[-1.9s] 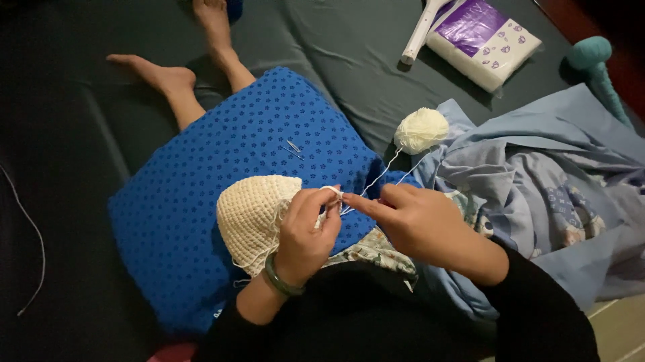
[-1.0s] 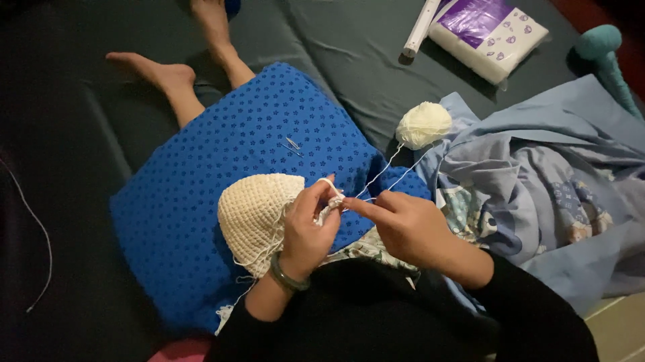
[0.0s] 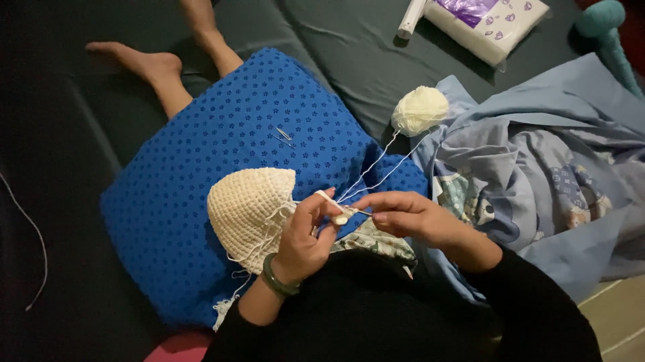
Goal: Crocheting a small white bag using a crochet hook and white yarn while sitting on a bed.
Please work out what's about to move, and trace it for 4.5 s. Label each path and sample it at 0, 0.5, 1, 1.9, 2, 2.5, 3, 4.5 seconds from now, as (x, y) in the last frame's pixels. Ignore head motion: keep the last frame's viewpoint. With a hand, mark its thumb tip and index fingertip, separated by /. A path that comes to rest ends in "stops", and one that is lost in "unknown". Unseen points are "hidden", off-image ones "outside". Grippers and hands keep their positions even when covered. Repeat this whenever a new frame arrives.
crochet hook with pink handle: (365, 213) (354, 215) (354, 223) (351, 230) (350, 230) (362, 222) (363, 217) (359, 208)
white working yarn strand: (328, 197) (322, 187) (329, 196) (336, 198) (337, 198) (340, 195) (331, 188) (317, 185)
left hand: (338, 219)/(331, 195) (335, 217)/(318, 175) (335, 222)/(327, 185) (338, 221)/(340, 198) (338, 219)/(339, 197) (339, 224)/(337, 192) (339, 222)/(330, 176) (335, 218)/(315, 171)
right hand: (378, 217)/(355, 207) (383, 219)/(352, 209) (386, 224)/(353, 218) (380, 230)/(348, 228) (379, 228)/(348, 226) (380, 226)/(352, 220) (388, 221)/(354, 212) (374, 212)/(348, 191)

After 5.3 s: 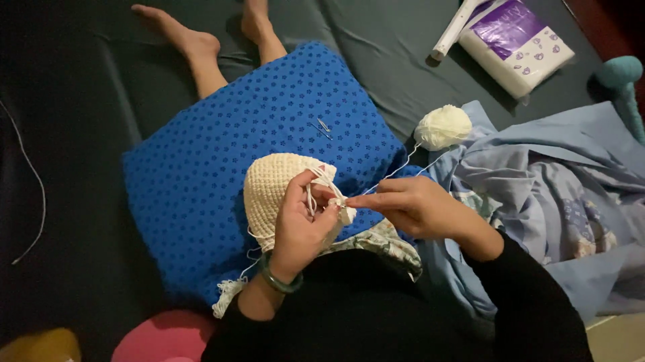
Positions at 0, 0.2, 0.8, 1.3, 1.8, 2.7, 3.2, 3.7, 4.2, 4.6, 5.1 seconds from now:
white working yarn strand: (326, 180) (329, 180) (336, 181) (348, 182) (353, 175) (342, 183) (316, 205) (310, 206) (296, 195) (297, 194) (313, 185)
left hand: (336, 207)/(317, 170) (338, 206)/(322, 173) (340, 204)/(327, 176) (349, 202)/(342, 178) (355, 198)/(359, 179) (339, 213)/(335, 211) (349, 222)/(320, 167) (342, 219)/(284, 173) (326, 220)/(273, 157) (320, 223)/(275, 154) (337, 222)/(328, 213)
right hand: (381, 200)/(351, 200) (380, 203)/(351, 198) (384, 202)/(351, 194) (394, 211)/(359, 199) (389, 212)/(362, 195) (366, 215)/(352, 198) (369, 222)/(354, 207) (361, 224)/(353, 212) (352, 227)/(338, 206) (365, 226)/(340, 206) (380, 231)/(350, 209)

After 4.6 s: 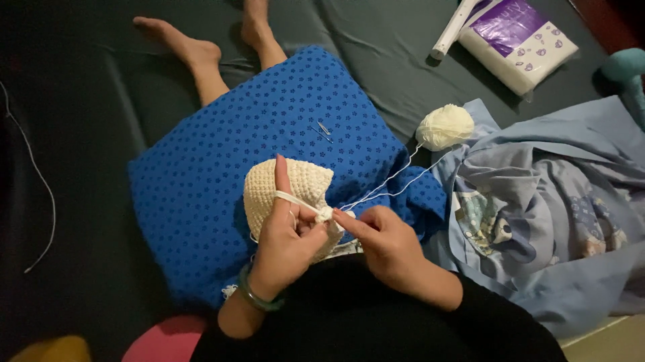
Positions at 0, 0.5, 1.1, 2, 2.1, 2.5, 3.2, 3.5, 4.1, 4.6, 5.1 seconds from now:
white crocheted bag: (272, 197) (276, 196) (277, 199) (277, 203) (277, 204) (277, 204) (281, 202) (281, 205) (281, 209) (282, 207) (283, 203)
crochet hook with pink handle: hidden hidden (354, 232) (362, 216) (362, 217) (367, 229) (376, 237) (376, 235) (371, 227) stops
white working yarn strand: (295, 200) (311, 192) (332, 200) (337, 196) (338, 196) (344, 208) (343, 222) (342, 214) (334, 208) (332, 207) (328, 207)
left hand: (319, 228)/(273, 162) (335, 228)/(326, 219) (335, 246)/(344, 175) (342, 223)/(339, 176) (343, 224)/(341, 177) (348, 235)/(360, 186) (352, 246)/(368, 204) (345, 236)/(356, 190) (344, 233)/(349, 190) (342, 230)/(347, 196) (340, 231)/(342, 194)
right hand: (364, 230)/(339, 211) (379, 235)/(348, 214) (387, 240)/(369, 232) (391, 233)/(367, 215) (388, 233)/(370, 217) (405, 243)/(373, 227) (401, 242)/(381, 238) (388, 237)/(371, 227) (379, 229)/(364, 223) (374, 232)/(356, 210) (375, 235)/(356, 218)

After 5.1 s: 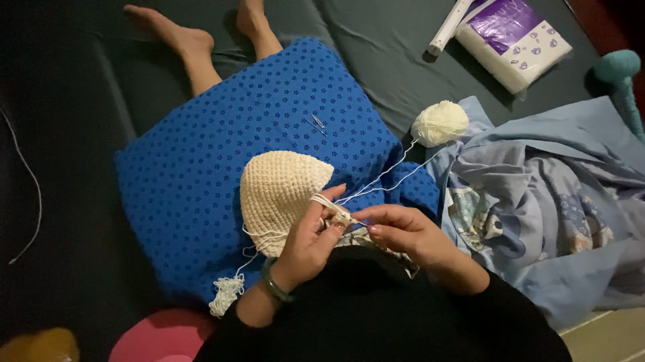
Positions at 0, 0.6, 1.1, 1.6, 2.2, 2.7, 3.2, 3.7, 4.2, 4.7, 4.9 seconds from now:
crochet hook with pink handle: (364, 224) (362, 220) (359, 217) (359, 224) (371, 222) (362, 215) (362, 216) (365, 223) (377, 221) (369, 225) (372, 220)
white working yarn strand: (324, 202) (320, 191) (322, 187) (326, 192) (340, 199) (336, 193) (340, 192) (345, 197) (345, 193) (349, 198) (351, 209)
left hand: (337, 226)/(339, 189) (346, 224)/(339, 170) (347, 228)/(341, 167) (348, 229)/(344, 175) (357, 229)/(361, 177) (355, 228)/(356, 182) (355, 229)/(362, 187) (357, 237)/(366, 195) (362, 231)/(368, 188) (363, 233)/(374, 192) (358, 220)/(373, 202)
right hand: (372, 231)/(353, 214) (369, 226)/(355, 214) (366, 221)/(346, 207) (371, 227)/(350, 216) (388, 226)/(362, 217) (389, 217)/(361, 208) (397, 216)/(361, 210) (401, 223)/(363, 217) (389, 230)/(366, 208) (383, 234)/(360, 215) (381, 223)/(364, 205)

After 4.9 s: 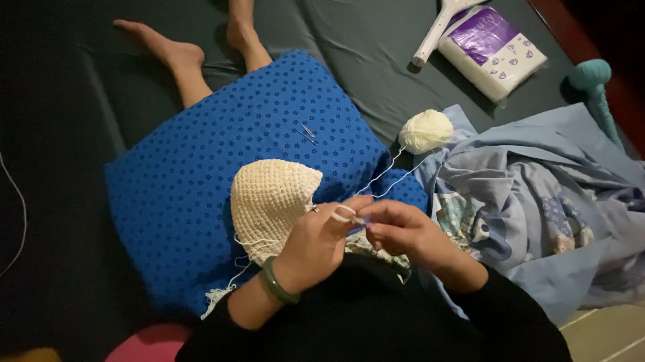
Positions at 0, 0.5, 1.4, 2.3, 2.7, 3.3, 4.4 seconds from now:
white working yarn strand: (344, 213) (324, 196) (333, 209) (321, 201) (323, 203) (329, 206) (330, 203)
left hand: (351, 224)/(365, 206) (353, 223)/(341, 185) (354, 226)/(355, 191) (351, 236)/(333, 181) (350, 239)/(337, 183) (349, 242)/(349, 196) (350, 233)/(349, 194)
right hand: (374, 226)/(356, 209) (372, 221)/(366, 195) (371, 226)/(359, 204) (379, 227)/(371, 220) (390, 224)/(373, 223) (396, 235)/(379, 233) (389, 229)/(375, 224)

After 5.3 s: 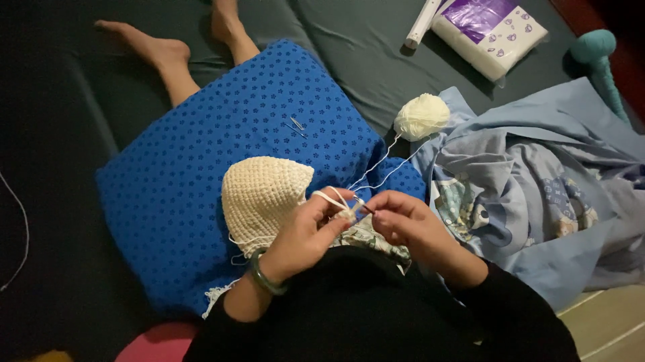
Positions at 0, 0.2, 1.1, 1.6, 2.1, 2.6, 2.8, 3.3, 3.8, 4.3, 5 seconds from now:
white crocheted bag: (262, 201) (263, 204) (263, 195) (279, 210) (269, 210) (260, 204) (264, 204) (249, 204) (257, 203) stops
crochet hook with pink handle: (370, 210) (364, 208) (359, 178) (349, 190) (335, 214) (319, 208) (322, 195) (320, 198) (335, 205) stops
white working yarn strand: (329, 197) (338, 204) (319, 193) (276, 200) (216, 208) (229, 187) (240, 196) (240, 206) (252, 214) stops
left hand: (350, 222)/(352, 193) (346, 230)/(357, 220) (319, 212)/(318, 209) (235, 184)/(257, 174) (123, 187)/(98, 179) (313, 238)/(303, 183) (300, 217)/(288, 209) (325, 213)/(313, 184) (329, 216)/(324, 194) (325, 222)/(322, 200) (324, 216)/(319, 193)
right hand: (374, 217)/(365, 213) (348, 216)/(362, 219) (324, 217)/(328, 193) (328, 227)/(324, 220) (329, 233)/(327, 228) (314, 224)/(316, 222) (316, 211)/(312, 195) (326, 200)/(307, 187) (342, 207)/(328, 196) stops

